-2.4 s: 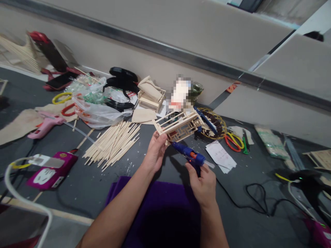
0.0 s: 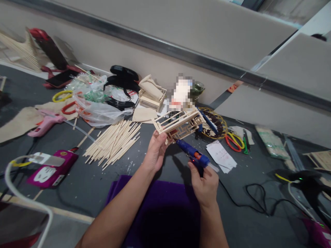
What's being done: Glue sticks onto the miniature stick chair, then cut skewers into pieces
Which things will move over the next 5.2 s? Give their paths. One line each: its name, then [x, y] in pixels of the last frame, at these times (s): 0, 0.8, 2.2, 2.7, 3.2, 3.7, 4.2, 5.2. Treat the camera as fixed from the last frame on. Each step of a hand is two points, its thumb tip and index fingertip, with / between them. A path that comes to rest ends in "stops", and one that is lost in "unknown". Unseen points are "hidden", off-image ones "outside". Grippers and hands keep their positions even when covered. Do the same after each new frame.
miniature wooden stick chair: [178, 125] [177, 126] [181, 130] [182, 126] [187, 135] [186, 135] [182, 126] [185, 126]
blue hot glue gun: [195, 155] [199, 155] [235, 161] [196, 158] [248, 163] [242, 161] [193, 157] [192, 157]
left hand: [166, 132]/[166, 128] [164, 131]/[165, 127] [166, 129]/[172, 129] [170, 134]/[168, 128] [169, 130]/[180, 132] [173, 133]/[176, 131] [171, 135]/[168, 127] [175, 138]/[171, 127]
right hand: [190, 162]/[190, 156] [193, 162]/[193, 157] [219, 160]/[216, 160] [192, 164]/[190, 157] [227, 160]/[225, 159] [224, 159]/[219, 158] [188, 162]/[188, 156] [188, 162]/[189, 155]

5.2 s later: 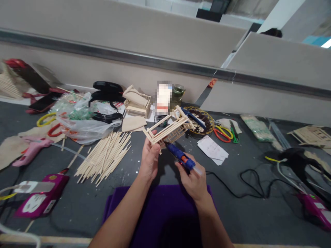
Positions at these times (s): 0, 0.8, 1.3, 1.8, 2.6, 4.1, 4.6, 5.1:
blue hot glue gun: [181, 157] [182, 157] [181, 158] [181, 158] [189, 156] stops
right hand: [177, 162]/[178, 156] [178, 162]/[178, 156] [178, 163]/[178, 155] [177, 163]/[178, 156] [184, 160]/[184, 155] stops

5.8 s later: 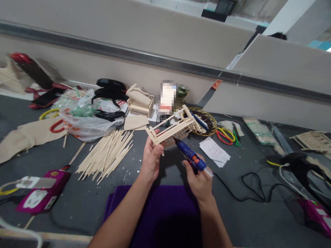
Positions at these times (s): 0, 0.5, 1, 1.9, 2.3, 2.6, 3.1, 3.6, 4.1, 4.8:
miniature wooden stick chair: [173, 130] [173, 129] [170, 128] [166, 130] [166, 131] [169, 133] [177, 134] [182, 136] [174, 130] [172, 128]
blue hot glue gun: [191, 156] [191, 156] [198, 154] [204, 154] [220, 154] [226, 153] [223, 153] [223, 152] [220, 153] [199, 152]
left hand: [162, 145]/[160, 131] [162, 145]/[160, 131] [157, 141]/[159, 131] [151, 138]/[157, 132] [150, 134]/[158, 130] [152, 133]/[162, 131] [161, 136]/[169, 135] [166, 142]/[172, 136] [164, 143]/[163, 133] [168, 145]/[159, 131]
right hand: [186, 161]/[186, 154] [186, 161]/[186, 155] [190, 161]/[191, 156] [194, 158]/[194, 155] [206, 154]/[203, 154] [210, 152]/[209, 150] [207, 151]/[208, 148] [207, 151]/[208, 148] [209, 153]/[203, 154] [191, 156]/[190, 159]

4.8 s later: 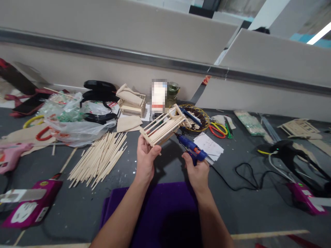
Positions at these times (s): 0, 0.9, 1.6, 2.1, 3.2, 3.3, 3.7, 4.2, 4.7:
miniature wooden stick chair: [164, 127] [167, 133] [159, 131] [167, 136] [173, 138] [173, 138] [170, 138] stops
blue hot glue gun: [192, 149] [213, 154] [190, 150] [212, 148] [210, 145] [210, 145] [212, 146] [211, 147] [213, 147]
left hand: [160, 144]/[151, 131] [151, 134]/[160, 133] [149, 135]/[144, 129] [150, 133]/[163, 135] [164, 149]/[154, 129] [167, 152]/[158, 127] [163, 143]/[153, 129] [161, 141]/[154, 132] [160, 140]/[152, 132]
right hand: [185, 153]/[184, 156] [199, 152]/[197, 154] [184, 153]/[185, 151] [201, 148]/[198, 147] [199, 144]/[197, 143] [199, 144]/[197, 143] [201, 145]/[196, 144] [199, 147]/[194, 147] [202, 147]/[197, 147]

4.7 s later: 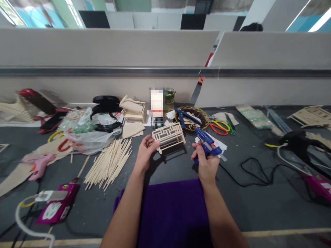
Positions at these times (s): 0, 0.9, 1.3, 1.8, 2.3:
miniature wooden stick chair: [169, 138] [165, 136] [165, 136] [159, 139] [160, 141]
blue hot glue gun: [207, 143] [216, 147] [210, 149] [213, 150] [213, 150]
left hand: [159, 141]/[153, 135] [156, 141]/[147, 135] [156, 142]/[146, 134] [162, 149]/[142, 140] [165, 153]/[145, 143]
right hand: [199, 144]/[195, 145] [219, 151]/[219, 147] [210, 154]/[212, 144] [174, 152]/[176, 142] [172, 158]/[175, 150]

